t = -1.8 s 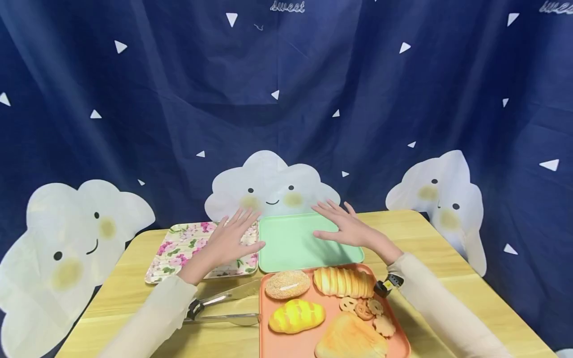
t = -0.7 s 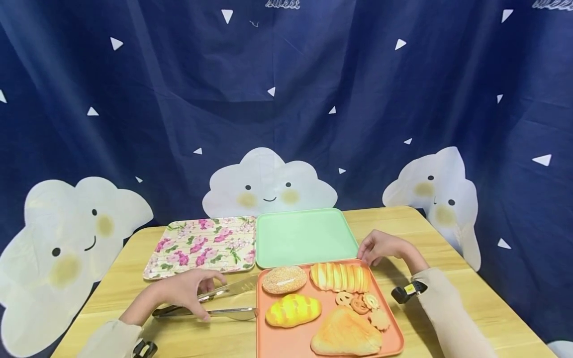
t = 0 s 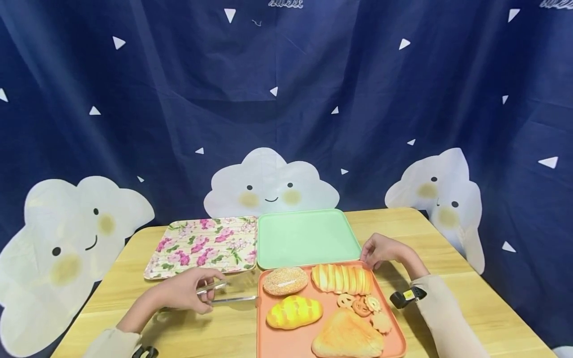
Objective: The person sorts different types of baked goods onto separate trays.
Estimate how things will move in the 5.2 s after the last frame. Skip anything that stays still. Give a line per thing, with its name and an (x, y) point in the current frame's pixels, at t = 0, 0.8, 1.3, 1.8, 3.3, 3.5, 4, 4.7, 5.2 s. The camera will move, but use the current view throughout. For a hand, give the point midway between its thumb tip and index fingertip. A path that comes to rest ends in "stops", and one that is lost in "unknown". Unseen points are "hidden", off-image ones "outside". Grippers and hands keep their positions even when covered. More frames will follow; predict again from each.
metal tongs: (215, 292) (236, 263) (242, 274) (242, 273) (180, 227) (155, 231) (146, 245) (141, 242) (188, 230)
oval sesame bun: (285, 280) (285, 280) (285, 280) (286, 280) (212, 210) (188, 213) (176, 232) stops
left hand: (217, 297) (243, 267) (245, 276) (246, 276) (178, 229) (157, 232) (145, 246) (140, 244) (190, 232)

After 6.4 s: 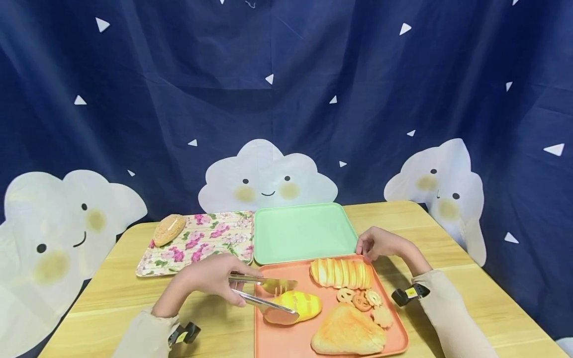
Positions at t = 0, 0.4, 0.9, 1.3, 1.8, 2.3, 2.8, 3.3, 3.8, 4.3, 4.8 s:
metal tongs: (247, 288) (248, 289) (245, 275) (200, 236) (167, 222) (167, 227) (167, 233) (167, 236) (167, 237) (167, 235) (177, 228)
yellow croissant roll: (293, 307) (295, 305) (295, 285) (251, 222) (208, 199) (200, 207) (195, 216) (194, 221) (193, 225) stops
left hand: (252, 294) (252, 294) (249, 281) (203, 239) (167, 225) (168, 229) (166, 235) (166, 238) (164, 241) (165, 239) (179, 230)

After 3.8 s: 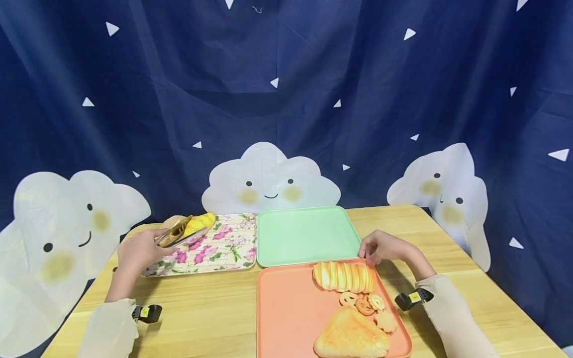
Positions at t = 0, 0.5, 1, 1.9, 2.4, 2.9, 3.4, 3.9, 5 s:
metal tongs: (171, 238) (171, 236) (181, 229) (281, 244) (286, 257) (290, 264) (292, 268) (290, 267) (260, 237)
long striped bread loaf: (344, 276) (344, 276) (344, 276) (344, 276) (344, 276) (344, 276) (344, 277) (342, 276) (315, 236)
left hand: (168, 241) (169, 240) (183, 231) (284, 247) (292, 260) (295, 266) (298, 271) (297, 270) (266, 241)

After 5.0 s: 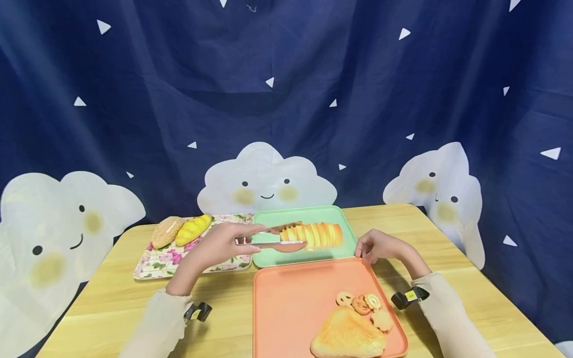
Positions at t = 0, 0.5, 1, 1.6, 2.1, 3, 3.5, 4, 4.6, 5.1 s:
metal tongs: (256, 238) (216, 226) (179, 234) (168, 241) (176, 243) (180, 242) (182, 239) (182, 231) (225, 239) (267, 283)
long striped bread loaf: (312, 236) (267, 210) (225, 213) (211, 223) (216, 227) (218, 227) (220, 227) stops
left hand: (262, 242) (219, 229) (182, 233) (168, 241) (177, 243) (180, 243) (182, 240) (182, 232) (228, 241) (269, 286)

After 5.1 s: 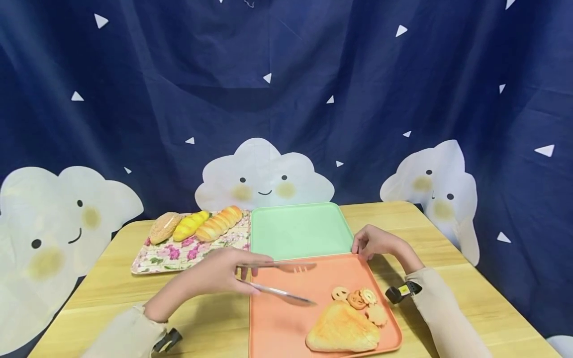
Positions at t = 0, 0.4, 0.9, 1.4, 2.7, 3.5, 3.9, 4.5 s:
metal tongs: (263, 277) (276, 308) (279, 309) (279, 312) (209, 244) (180, 244) (171, 249) (170, 255)
triangular toasted bread: (342, 329) (342, 329) (343, 329) (343, 330) (275, 231) (233, 235) (226, 240) (226, 244)
left hand: (266, 280) (280, 312) (283, 315) (281, 320) (210, 248) (178, 249) (169, 251) (168, 255)

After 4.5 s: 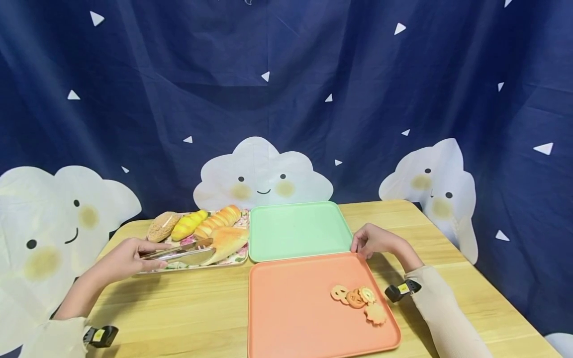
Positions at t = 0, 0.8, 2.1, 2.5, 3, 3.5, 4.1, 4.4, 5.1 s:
metal tongs: (168, 255) (166, 255) (297, 257) (306, 267) (310, 277) (306, 273) (299, 268) (299, 268) (278, 233)
round smiley-face cookie: (338, 292) (338, 292) (338, 292) (338, 292) (338, 292) (337, 289) (329, 283) (328, 281) (309, 235)
left hand: (166, 255) (163, 257) (296, 261) (306, 272) (310, 279) (304, 276) (298, 272) (298, 270) (277, 234)

